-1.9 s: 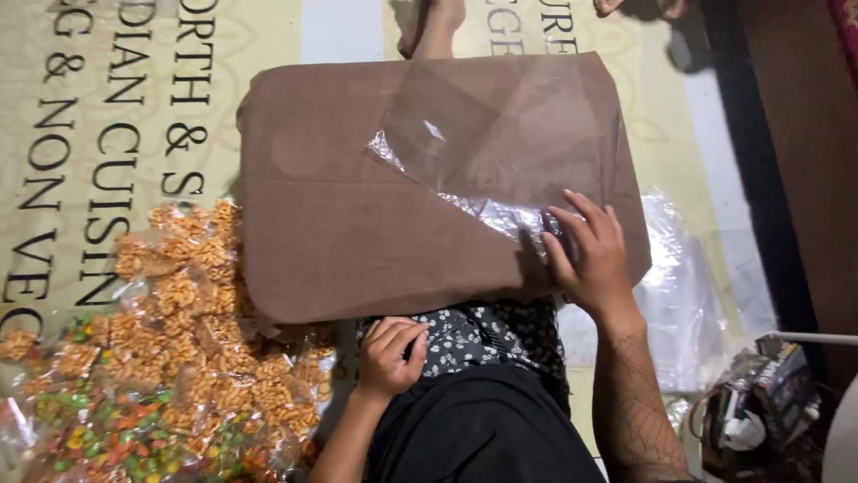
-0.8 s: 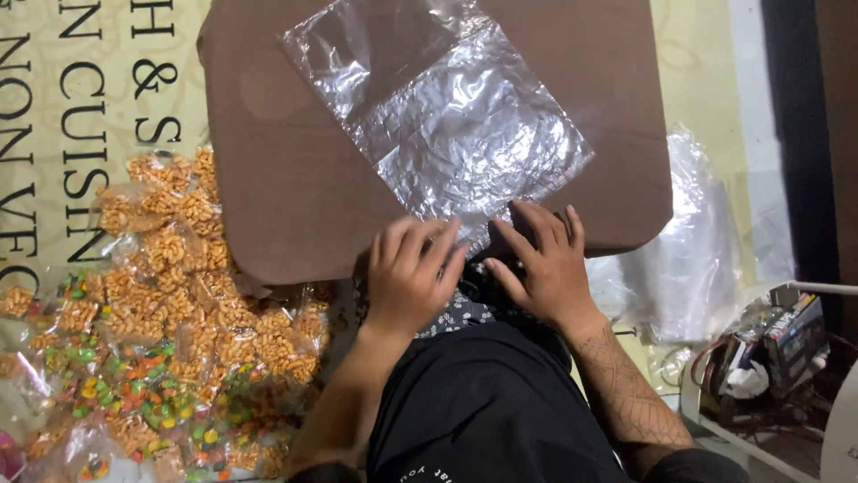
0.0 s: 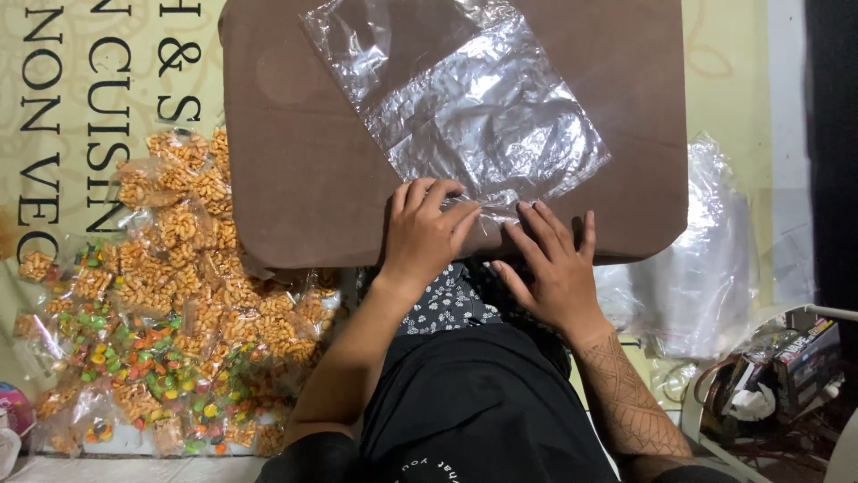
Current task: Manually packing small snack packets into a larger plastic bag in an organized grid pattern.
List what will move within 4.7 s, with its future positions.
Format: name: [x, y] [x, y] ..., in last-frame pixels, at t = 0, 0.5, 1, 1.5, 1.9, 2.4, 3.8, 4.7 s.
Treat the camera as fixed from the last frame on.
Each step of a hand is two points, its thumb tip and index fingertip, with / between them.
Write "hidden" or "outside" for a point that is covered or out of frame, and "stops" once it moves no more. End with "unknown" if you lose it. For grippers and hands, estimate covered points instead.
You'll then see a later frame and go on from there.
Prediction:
large clear plastic bag: [453, 102] [462, 110] [449, 149] [553, 124] [525, 132] [522, 137] [512, 142] [496, 117]
left hand: [478, 210]/[474, 204] [480, 206]/[474, 205] [381, 275]/[361, 242] [540, 286]/[541, 239] [558, 263]/[558, 204] [544, 222]/[550, 210] [501, 244]/[505, 227] [172, 243]/[144, 225]
right hand: [494, 261]/[505, 221] [503, 244]/[512, 212] [557, 256]/[560, 260] [676, 237]/[677, 249] [610, 231]/[633, 238] [610, 224]/[718, 208] [459, 196]/[474, 131] [457, 242]/[466, 201]

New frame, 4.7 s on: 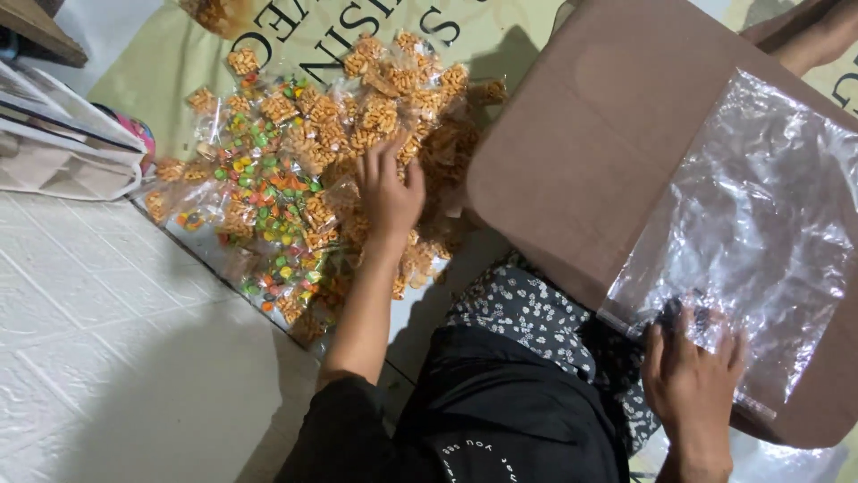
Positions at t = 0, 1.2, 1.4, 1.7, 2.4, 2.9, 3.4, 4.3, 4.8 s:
large clear plastic bag: [744, 244] [739, 243] [739, 243] [739, 243] [739, 243] [739, 243] [735, 254] [756, 257] [755, 244]
small orange snack packet: hidden [385, 103] [389, 116] [489, 214] [720, 390] [752, 395] [773, 395] [773, 403] [763, 392]
left hand: [410, 159]/[405, 132] [395, 121]/[399, 123] [373, 112]/[385, 112] [447, 184]/[456, 177] [726, 371]/[736, 375] [743, 398]/[765, 384] [693, 333]/[712, 324] [744, 335]/[774, 332] [734, 325]/[743, 333]
right hand: [655, 335]/[686, 305] [635, 357]/[642, 328] [645, 359]/[660, 333] [647, 365]/[675, 335] [738, 392]/[731, 370] [729, 400]/[800, 382] [762, 403]/[797, 396] [776, 431]/[787, 425] [771, 419]/[780, 409]

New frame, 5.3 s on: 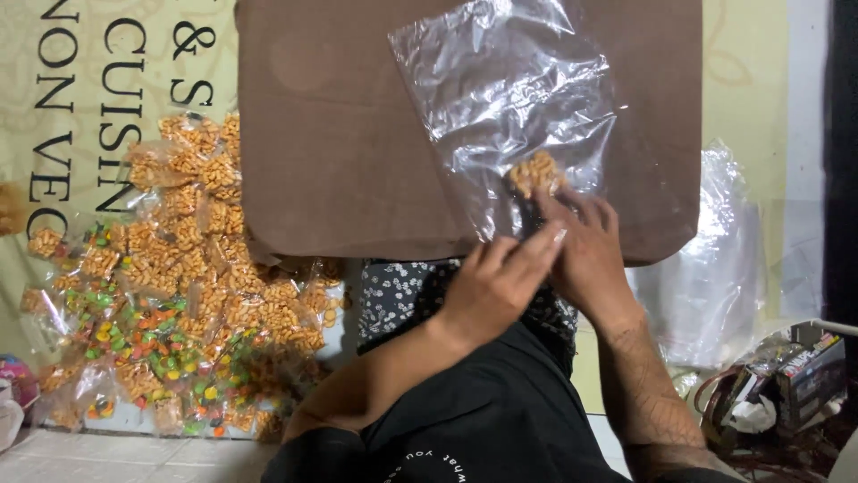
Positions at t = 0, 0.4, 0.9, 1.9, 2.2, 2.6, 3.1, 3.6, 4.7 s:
large clear plastic bag: [509, 123] [542, 138] [544, 151] [531, 144] [534, 139] [525, 144] [496, 158] [482, 147] [489, 132]
small orange snack packet: [535, 173] [522, 117] [465, 96] [413, 91] [409, 99] [403, 89] [410, 68] [394, 27] [394, 27]
left hand: [535, 257]/[557, 237] [554, 273]/[576, 258] [549, 287]/[576, 267] [427, 185]/[421, 147] [411, 186]/[410, 141] [466, 153]/[428, 97] [457, 152]/[430, 97] [501, 202]/[495, 160] [229, 230]/[192, 224]
right hand: [548, 246]/[538, 194] [517, 180]/[514, 129] [454, 132]/[447, 113] [441, 167]/[412, 100] [431, 155]/[411, 111] [426, 146]/[407, 117] [504, 299]/[482, 275] [525, 311]/[522, 311] [531, 283]/[532, 288]

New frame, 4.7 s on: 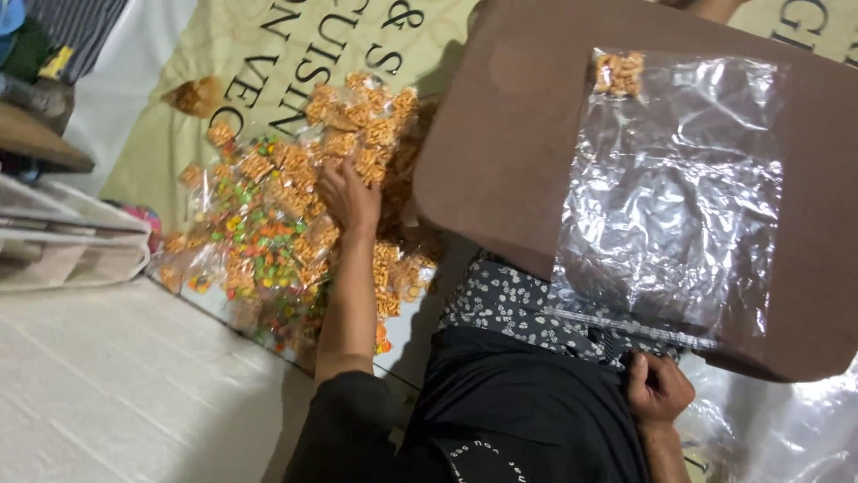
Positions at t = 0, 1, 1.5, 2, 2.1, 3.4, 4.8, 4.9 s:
large clear plastic bag: [673, 199] [673, 199] [673, 199] [685, 183] [683, 182] [697, 178] [689, 201] [677, 196]
small orange snack packet: hidden [412, 184] [637, 327] [696, 325] [692, 326] [679, 305] [672, 169] [671, 159]
left hand: [377, 183]/[354, 165] [408, 205]/[404, 180] [646, 349]/[661, 313] [635, 285]/[657, 267] [630, 277]/[654, 268] [703, 266]/[709, 264] [725, 310]/[733, 313] [731, 312]/[736, 319]
right hand: [641, 355]/[640, 360] [619, 365]/[625, 352] [653, 359]/[684, 322] [710, 346]/[722, 337] [705, 346]/[723, 330] [701, 357]/[740, 324] [651, 226]/[691, 171] [652, 214]/[683, 156]

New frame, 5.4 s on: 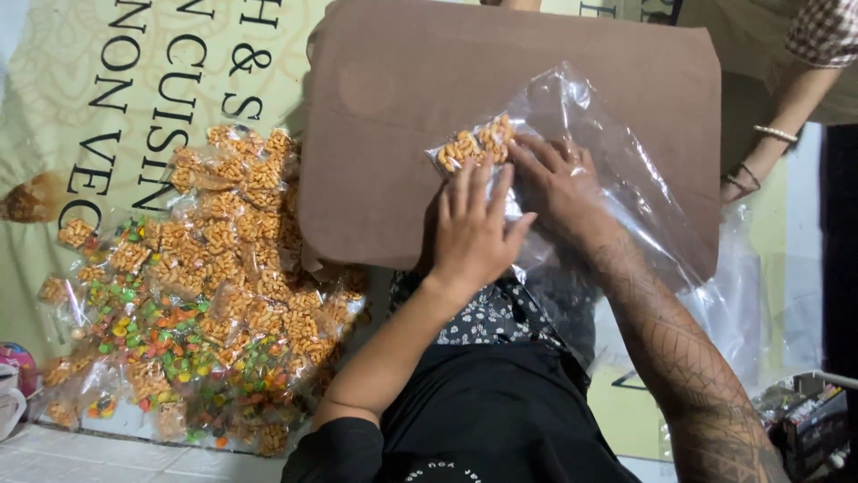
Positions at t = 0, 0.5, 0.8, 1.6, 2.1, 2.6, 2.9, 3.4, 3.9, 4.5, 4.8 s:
large clear plastic bag: [576, 208] [568, 217] [558, 210] [533, 194] [514, 183] stops
small orange snack packet: [459, 152] [450, 155] [447, 147] [427, 117] stops
small orange snack packet: [496, 137] [481, 133] [483, 128] [471, 99] [464, 101] stops
small orange snack packet: hidden hidden hidden hidden hidden hidden hidden [203, 308] [181, 331] [478, 346] [552, 337]
left hand: [535, 216]/[512, 169] [535, 204]/[502, 155] [532, 202]/[493, 151] [523, 164]/[479, 123] [471, 214]/[452, 167] [233, 312]/[169, 305] [218, 323]/[195, 318] [196, 322]/[192, 321] [136, 347]/[141, 337] [463, 362]/[464, 324] [521, 342]/[539, 341]
right hand: [520, 197]/[504, 143] [507, 189]/[498, 140] [516, 199]/[515, 155] [522, 297]/[514, 254] [585, 337]/[573, 331] [602, 318]/[588, 309] [595, 316]/[588, 313] unknown

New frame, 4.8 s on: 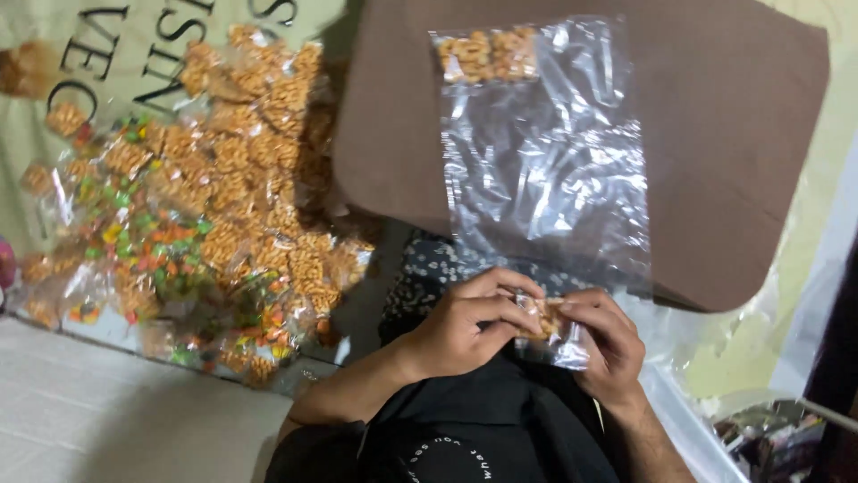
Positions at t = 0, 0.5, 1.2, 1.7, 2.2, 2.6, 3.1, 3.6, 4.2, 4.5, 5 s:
large clear plastic bag: [543, 158] [543, 158] [545, 162] [584, 178] [587, 186] [594, 191] [600, 211] [598, 215] [574, 199] [549, 173] [596, 156]
small orange snack packet: [465, 56] [465, 56] [465, 56] [465, 56] [465, 56] [465, 56] [465, 56] [475, 75] [493, 107] [489, 60] [489, 60]
small orange snack packet: [515, 52] [515, 52] [515, 52] [515, 52] [515, 52] [515, 52] [515, 52] [538, 106] [537, 88] [536, 75] [534, 45]
small orange snack packet: [547, 326] [649, 311] [667, 324] [649, 298] [613, 196] [602, 125] [583, 91] [589, 88] [593, 71] [581, 40] [578, 36]
left hand: [515, 325]/[535, 330] [617, 323]/[646, 313] [559, 280]/[568, 270] [634, 293]/[649, 283] [649, 313]/[648, 307] [674, 313]/[665, 316] [596, 198]/[593, 143] [571, 187]/[550, 122] [610, 162]/[590, 85] [606, 122]/[592, 39] [293, 139]/[286, 124]
right hand: [573, 329]/[563, 312] [616, 327]/[640, 293] [647, 337]/[663, 316] [651, 318]/[648, 297] [592, 257]/[606, 199] [573, 167]/[586, 133] [566, 160]/[574, 97] [567, 162]/[577, 105] [580, 230]/[596, 186] [568, 320]/[569, 302] [566, 323]/[556, 310]

